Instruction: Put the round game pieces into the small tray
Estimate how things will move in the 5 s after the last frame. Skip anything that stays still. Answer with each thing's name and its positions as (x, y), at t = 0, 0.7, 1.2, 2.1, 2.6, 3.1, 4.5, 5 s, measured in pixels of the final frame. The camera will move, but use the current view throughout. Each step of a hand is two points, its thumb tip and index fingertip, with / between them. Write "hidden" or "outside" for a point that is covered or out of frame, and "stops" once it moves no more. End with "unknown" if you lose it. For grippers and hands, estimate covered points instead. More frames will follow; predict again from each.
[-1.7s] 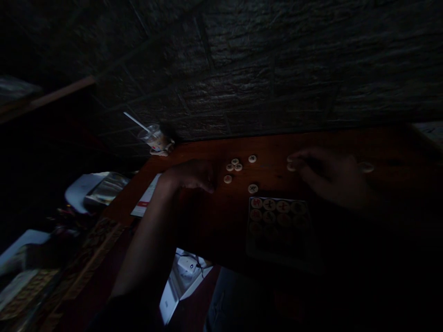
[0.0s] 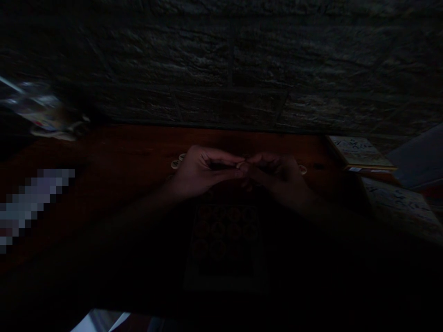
left hand: (247, 176)/(247, 163) (247, 168)/(250, 166) (252, 174)/(250, 162) (246, 157)/(244, 155) (249, 162)/(247, 159) (246, 156)/(244, 161) (251, 171)/(244, 162) (247, 161)/(245, 152)
right hand: (238, 169)/(242, 172) (238, 172)/(246, 172) (238, 167)/(244, 173) (239, 172)/(242, 158) (242, 174)/(240, 159) (241, 173)/(240, 161) (241, 171)/(244, 160) (242, 164)/(240, 155)

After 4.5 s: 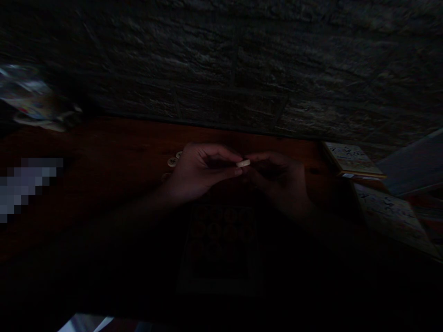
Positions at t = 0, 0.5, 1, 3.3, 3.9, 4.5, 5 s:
round wooden game piece with red character: (243, 163) (243, 158) (242, 162) hidden (230, 248) stops
left hand: (250, 172)/(243, 162) (247, 162)/(245, 153) (247, 161)/(244, 161) (231, 154)/(236, 163) (176, 97)/(185, 103) (175, 140)/(180, 142) (184, 152)/(188, 152)

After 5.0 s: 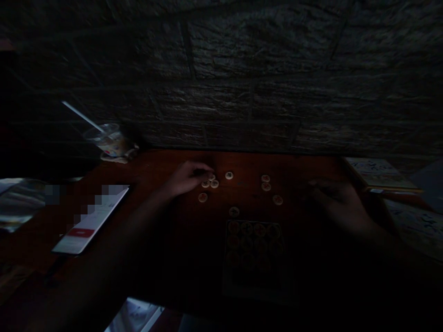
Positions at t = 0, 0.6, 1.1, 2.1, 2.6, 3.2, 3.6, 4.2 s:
round wooden game piece with black character: (206, 184) (206, 184) (205, 183) (205, 179) (203, 163) (230, 179) (220, 173) (250, 186)
left hand: (213, 174)/(215, 174) (209, 173)/(213, 172) (206, 192)/(216, 175) (211, 183)/(211, 175) (211, 166)/(207, 160) (233, 183)/(232, 171) (227, 174)/(220, 168) (255, 188)/(253, 176)
right hand: (300, 184)/(303, 194) (303, 184)/(304, 194) (331, 174)/(324, 183) (320, 177)/(322, 193) (314, 176)/(313, 187) (307, 179)/(308, 192) (308, 180)/(308, 192) (288, 186)/(283, 191)

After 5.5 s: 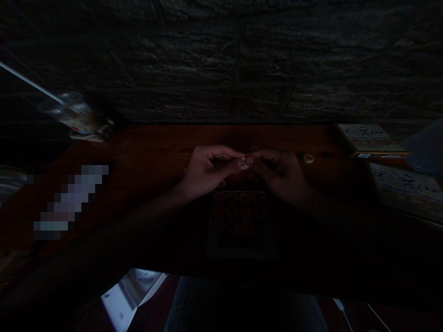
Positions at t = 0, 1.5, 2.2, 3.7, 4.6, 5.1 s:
left hand: (249, 164)/(248, 160) (256, 176)/(254, 164) (255, 166)/(250, 160) (247, 157)/(245, 154) (253, 171)/(250, 157) (251, 160)/(246, 156)
right hand: (244, 160)/(243, 168) (242, 169)/(247, 170) (240, 176)/(245, 170) (242, 171)/(245, 157) (251, 155)/(249, 162) (241, 175)/(241, 158)

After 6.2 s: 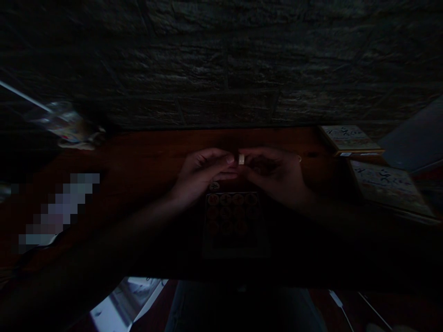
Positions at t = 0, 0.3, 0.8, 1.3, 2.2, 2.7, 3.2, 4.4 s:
left hand: (238, 157)/(236, 158) (239, 161)/(235, 155) (241, 167)/(238, 156) (237, 158)/(237, 153) (239, 160)/(237, 159) (241, 160)/(241, 160) (236, 155)/(233, 160) (237, 178)/(244, 180)
right hand: (238, 171)/(236, 154) (236, 171)/(236, 154) (238, 167)/(238, 155) (236, 160)/(231, 156) (234, 170)/(231, 150) (234, 175)/(230, 158) (242, 175)/(235, 167) (262, 238)/(252, 248)

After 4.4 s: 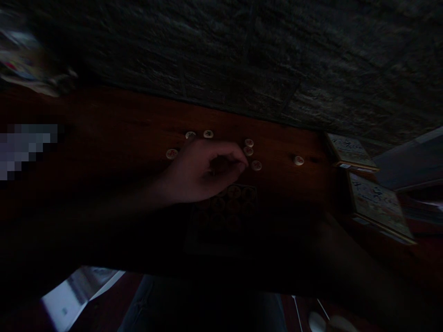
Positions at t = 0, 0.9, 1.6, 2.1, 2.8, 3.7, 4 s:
round wooden game piece: (172, 154) (172, 154) (172, 154) (172, 153) (229, 143) (248, 153) (244, 155)
left hand: (240, 168)/(247, 171) (224, 127)/(229, 135) (193, 130)/(195, 132) (177, 153)/(164, 145) (235, 153)/(231, 140) (249, 163)/(249, 152) (247, 158)/(247, 148)
right hand: (254, 239)/(242, 248) (272, 215)/(259, 225) (259, 146)/(253, 148) (256, 148)/(250, 149) (257, 150)/(249, 149) (244, 153)/(244, 161) (244, 157)/(241, 160)

